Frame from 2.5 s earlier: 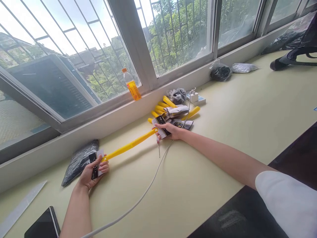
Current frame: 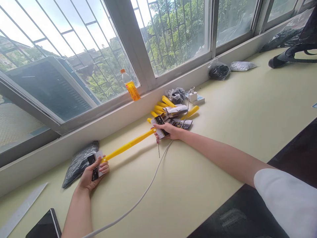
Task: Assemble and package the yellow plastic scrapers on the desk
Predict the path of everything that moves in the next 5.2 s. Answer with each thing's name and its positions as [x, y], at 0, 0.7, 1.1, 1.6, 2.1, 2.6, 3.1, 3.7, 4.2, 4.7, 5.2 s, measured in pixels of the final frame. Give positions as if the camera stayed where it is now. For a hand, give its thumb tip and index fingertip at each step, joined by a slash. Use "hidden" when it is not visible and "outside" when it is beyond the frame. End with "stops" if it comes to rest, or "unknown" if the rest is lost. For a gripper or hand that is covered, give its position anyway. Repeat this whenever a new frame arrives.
yellow plastic scraper: [109, 157] [109, 157] [110, 156] [110, 155] [117, 149] [130, 141] [135, 138] [131, 137] [117, 140] [113, 142] [108, 147]
yellow scraper with printed card: [150, 133] [150, 132] [150, 132] [150, 131] [148, 130] [145, 138] [147, 137] [145, 136] [147, 131] [147, 130] [150, 126]
folded cardboard packaging card: [96, 165] [95, 165] [96, 165] [98, 164] [106, 158] [124, 146] [136, 147] [135, 147] [124, 146] [107, 153] [98, 161]
small clear-handled screwdriver: [158, 145] [158, 145] [158, 145] [158, 145] [158, 145] [146, 152] stops
left hand: [104, 159]/[104, 157] [103, 159]/[104, 157] [103, 159]/[105, 155] [103, 160]/[107, 153] [112, 158]/[112, 149] [132, 146]/[129, 143] [140, 150]/[140, 145] [137, 151]/[136, 145] [125, 149]/[124, 146] [112, 145]/[111, 146] [102, 154]/[102, 151]
right hand: [154, 125]/[152, 129] [155, 124]/[153, 129] [155, 125]/[153, 129] [155, 127]/[152, 129] [153, 132]/[151, 129] [151, 143]/[141, 139] [152, 142]/[142, 140] [152, 140]/[143, 138] [151, 129]/[149, 129] [154, 126]/[150, 127] [156, 121]/[154, 124]

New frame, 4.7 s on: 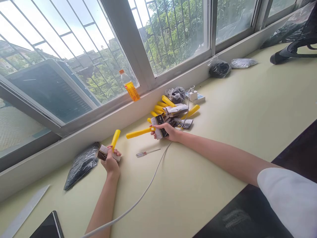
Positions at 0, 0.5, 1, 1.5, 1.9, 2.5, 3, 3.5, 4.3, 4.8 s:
yellow plastic scraper: [113, 143] [109, 149] [110, 152] [110, 153] [112, 153] [116, 151] [120, 143] [127, 141] [128, 141] [122, 143]
yellow scraper with printed card: [147, 131] [150, 126] [149, 127] [148, 129] [149, 129] [148, 131] [145, 136] [144, 137] [144, 139] [147, 130]
folded cardboard packaging card: [108, 154] [99, 162] [97, 165] [98, 165] [100, 165] [105, 161] [112, 155] [119, 152] [121, 152] [113, 154]
left hand: [113, 147]/[112, 147] [103, 155]/[102, 153] [104, 158]/[104, 156] [105, 158]/[104, 155] [106, 157]/[106, 155] [110, 158]/[110, 152] [113, 148]/[118, 144] [117, 144]/[125, 142] [120, 144]/[127, 141] [118, 148]/[119, 142]
right hand: [154, 127]/[151, 127] [157, 122]/[154, 124] [157, 123]/[153, 124] [156, 124]/[153, 125] [155, 124]/[152, 126] [154, 126]/[150, 127] [151, 131]/[146, 131] [150, 133]/[145, 132] [149, 135]/[145, 135] [153, 126]/[148, 127]

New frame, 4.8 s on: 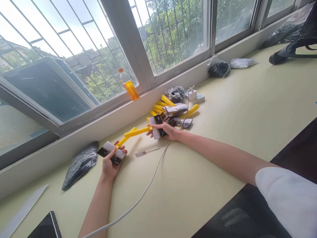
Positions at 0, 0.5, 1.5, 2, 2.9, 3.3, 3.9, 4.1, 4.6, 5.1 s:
yellow plastic scraper: [121, 142] [107, 147] [107, 156] stops
folded cardboard packaging card: [111, 153] [99, 160] [94, 166] stops
left hand: [117, 148]/[118, 141] [101, 155]/[105, 147] [99, 162]/[105, 154] stops

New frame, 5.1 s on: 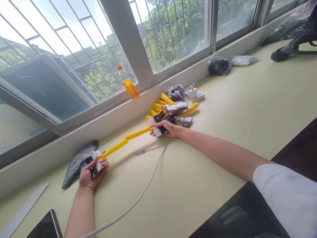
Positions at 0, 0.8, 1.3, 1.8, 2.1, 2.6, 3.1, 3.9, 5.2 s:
yellow plastic scraper: [106, 154] [108, 154] [108, 153] [108, 153] [109, 153] [117, 139] [125, 136] [129, 135] [139, 141]
yellow scraper with printed card: [147, 130] [146, 131] [147, 130] [146, 131] [146, 132] [148, 121] [141, 138] [147, 132] [147, 132]
folded cardboard packaging card: [94, 164] [95, 164] [95, 163] [95, 163] [96, 163] [116, 146] [131, 141] [131, 138] [136, 139]
left hand: [99, 159]/[104, 152] [100, 159]/[105, 151] [100, 159]/[106, 151] [100, 158]/[105, 149] [99, 158]/[104, 151] [121, 141]/[118, 139] [127, 140]/[130, 139] [128, 139]/[133, 139] [136, 144]/[138, 140]
right hand: [154, 125]/[151, 128] [153, 126]/[150, 129] [153, 125]/[150, 128] [152, 126]/[149, 129] [152, 126]/[148, 130] [152, 123]/[149, 121] [151, 147]/[140, 141] [137, 153]/[137, 149] [143, 143]/[140, 141]

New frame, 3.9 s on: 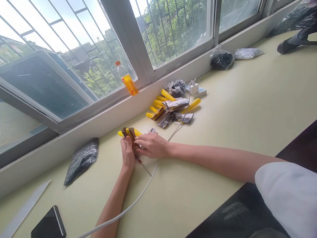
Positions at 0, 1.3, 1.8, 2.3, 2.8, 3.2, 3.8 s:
yellow plastic scraper: [129, 133] [139, 138] [137, 141] [122, 173] [122, 150] [134, 142] [116, 156]
folded cardboard packaging card: [130, 136] [135, 136] [132, 135] [103, 146] [135, 133] stops
left hand: [128, 137]/[133, 136] [136, 142]/[139, 138] [132, 141]/[134, 140] [109, 145]/[103, 145] [109, 143]/[114, 140] [132, 146]/[132, 139] [122, 148]/[122, 143]
right hand: [137, 151]/[137, 146] [143, 140]/[141, 139] [142, 143]/[138, 146] [136, 178]/[128, 183] [137, 153]/[127, 157] [139, 138]/[136, 136] [138, 168]/[143, 161]

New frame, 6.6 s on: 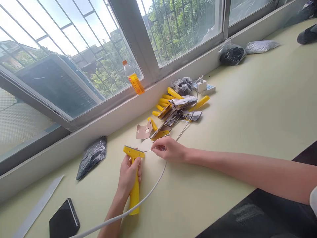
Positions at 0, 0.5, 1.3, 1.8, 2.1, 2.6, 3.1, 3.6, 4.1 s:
yellow plastic scraper: [134, 173] [137, 174] [138, 175] [141, 176] [141, 175] [140, 176] [140, 175] [140, 175] [139, 179]
small clear-handled screwdriver: [154, 149] [153, 152] [153, 153] [154, 154] [152, 155] [151, 155] [152, 153] [152, 153] [152, 157]
left hand: [141, 157]/[137, 149] [145, 157]/[143, 159] [145, 158]/[142, 162] [149, 158]/[145, 161] [149, 158]/[145, 161] [148, 158]/[145, 160] [148, 157]/[145, 161] [147, 158]/[144, 163] [147, 160]/[143, 165]
right hand: [155, 152]/[152, 153] [154, 153]/[149, 156] [153, 154]/[157, 156] [155, 155]/[159, 157] [156, 155]/[162, 161] [153, 155]/[156, 159] [151, 153]/[153, 155] [154, 153]/[161, 159] [161, 154]/[161, 158]

